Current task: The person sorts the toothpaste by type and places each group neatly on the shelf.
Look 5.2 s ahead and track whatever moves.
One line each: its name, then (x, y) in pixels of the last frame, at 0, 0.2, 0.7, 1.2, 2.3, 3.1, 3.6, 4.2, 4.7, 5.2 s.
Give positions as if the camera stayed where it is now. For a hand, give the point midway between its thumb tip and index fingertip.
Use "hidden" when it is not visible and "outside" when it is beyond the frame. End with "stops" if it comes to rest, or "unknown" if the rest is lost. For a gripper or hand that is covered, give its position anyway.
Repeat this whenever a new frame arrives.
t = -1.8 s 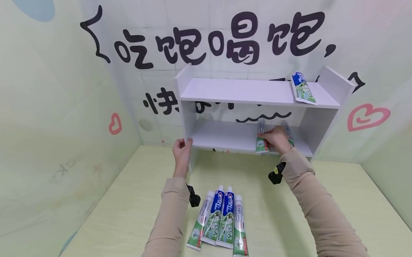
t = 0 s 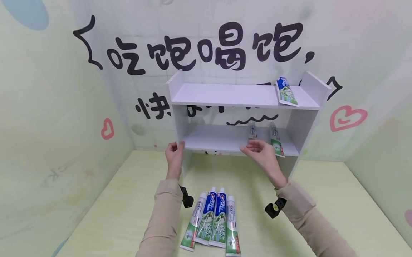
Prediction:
green and white toothpaste tube: (232, 226) (232, 226) (232, 226) (232, 226) (232, 226) (232, 225) (233, 227) (235, 221) (235, 211) (239, 194)
right hand: (237, 145) (235, 148) (226, 165) (222, 183) (222, 205) (222, 216) (224, 220) (226, 213) (226, 202) (229, 185)

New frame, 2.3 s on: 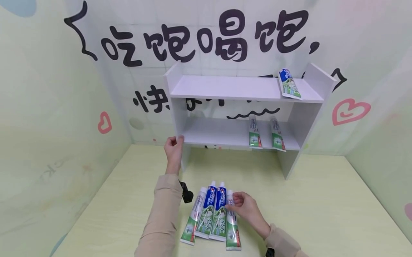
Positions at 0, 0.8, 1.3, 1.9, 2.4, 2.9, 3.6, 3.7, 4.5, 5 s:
green and white toothpaste tube: (232, 221) (232, 220) (233, 222) (236, 216) (236, 207) (239, 190) (242, 170) (243, 167) (248, 139) (252, 124)
right hand: (222, 201) (222, 212) (224, 215) (226, 208) (226, 198) (230, 181) (233, 162) (234, 159) (240, 132) (243, 116)

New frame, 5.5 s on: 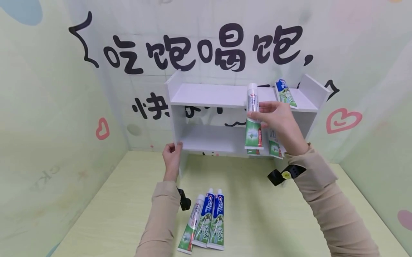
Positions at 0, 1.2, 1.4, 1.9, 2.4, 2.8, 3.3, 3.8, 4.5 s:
green and white toothpaste tube: (254, 118) (236, 143) (234, 146) (234, 143) (230, 140) stops
right hand: (246, 110) (228, 135) (226, 139) (227, 135) (223, 134) (221, 136) (222, 136) (221, 137) (220, 139)

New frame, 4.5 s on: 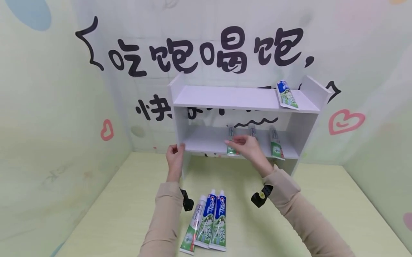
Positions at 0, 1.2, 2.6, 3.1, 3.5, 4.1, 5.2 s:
blue and green Crest toothpaste tube: (220, 221) (220, 221) (220, 218) (221, 220) (224, 214) (231, 206) (238, 187)
right hand: (222, 140) (218, 195) (213, 215) (214, 215) (217, 208) (224, 200) (232, 179)

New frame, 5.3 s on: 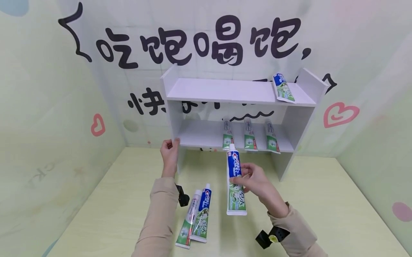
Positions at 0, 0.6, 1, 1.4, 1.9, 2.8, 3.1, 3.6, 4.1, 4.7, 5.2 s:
blue and green Crest toothpaste tube: (235, 181) (241, 164) (244, 154) (245, 141) (248, 120) (247, 91) (247, 86) (251, 83) (249, 87) stops
right hand: (229, 173) (234, 157) (238, 146) (240, 135) (243, 114) (242, 85) (242, 81) (244, 80) (243, 85) (241, 80) (236, 89)

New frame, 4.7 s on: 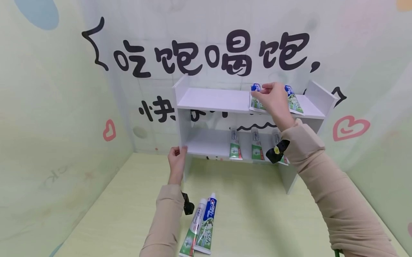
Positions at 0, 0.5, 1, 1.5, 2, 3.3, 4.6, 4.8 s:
blue and green Crest toothpaste tube: (208, 223) (208, 223) (208, 223) (208, 223) (208, 223) (208, 222) (213, 219) (215, 215)
right hand: (250, 90) (245, 98) (240, 127) (234, 154) (221, 179) (203, 210) (205, 211) (207, 206)

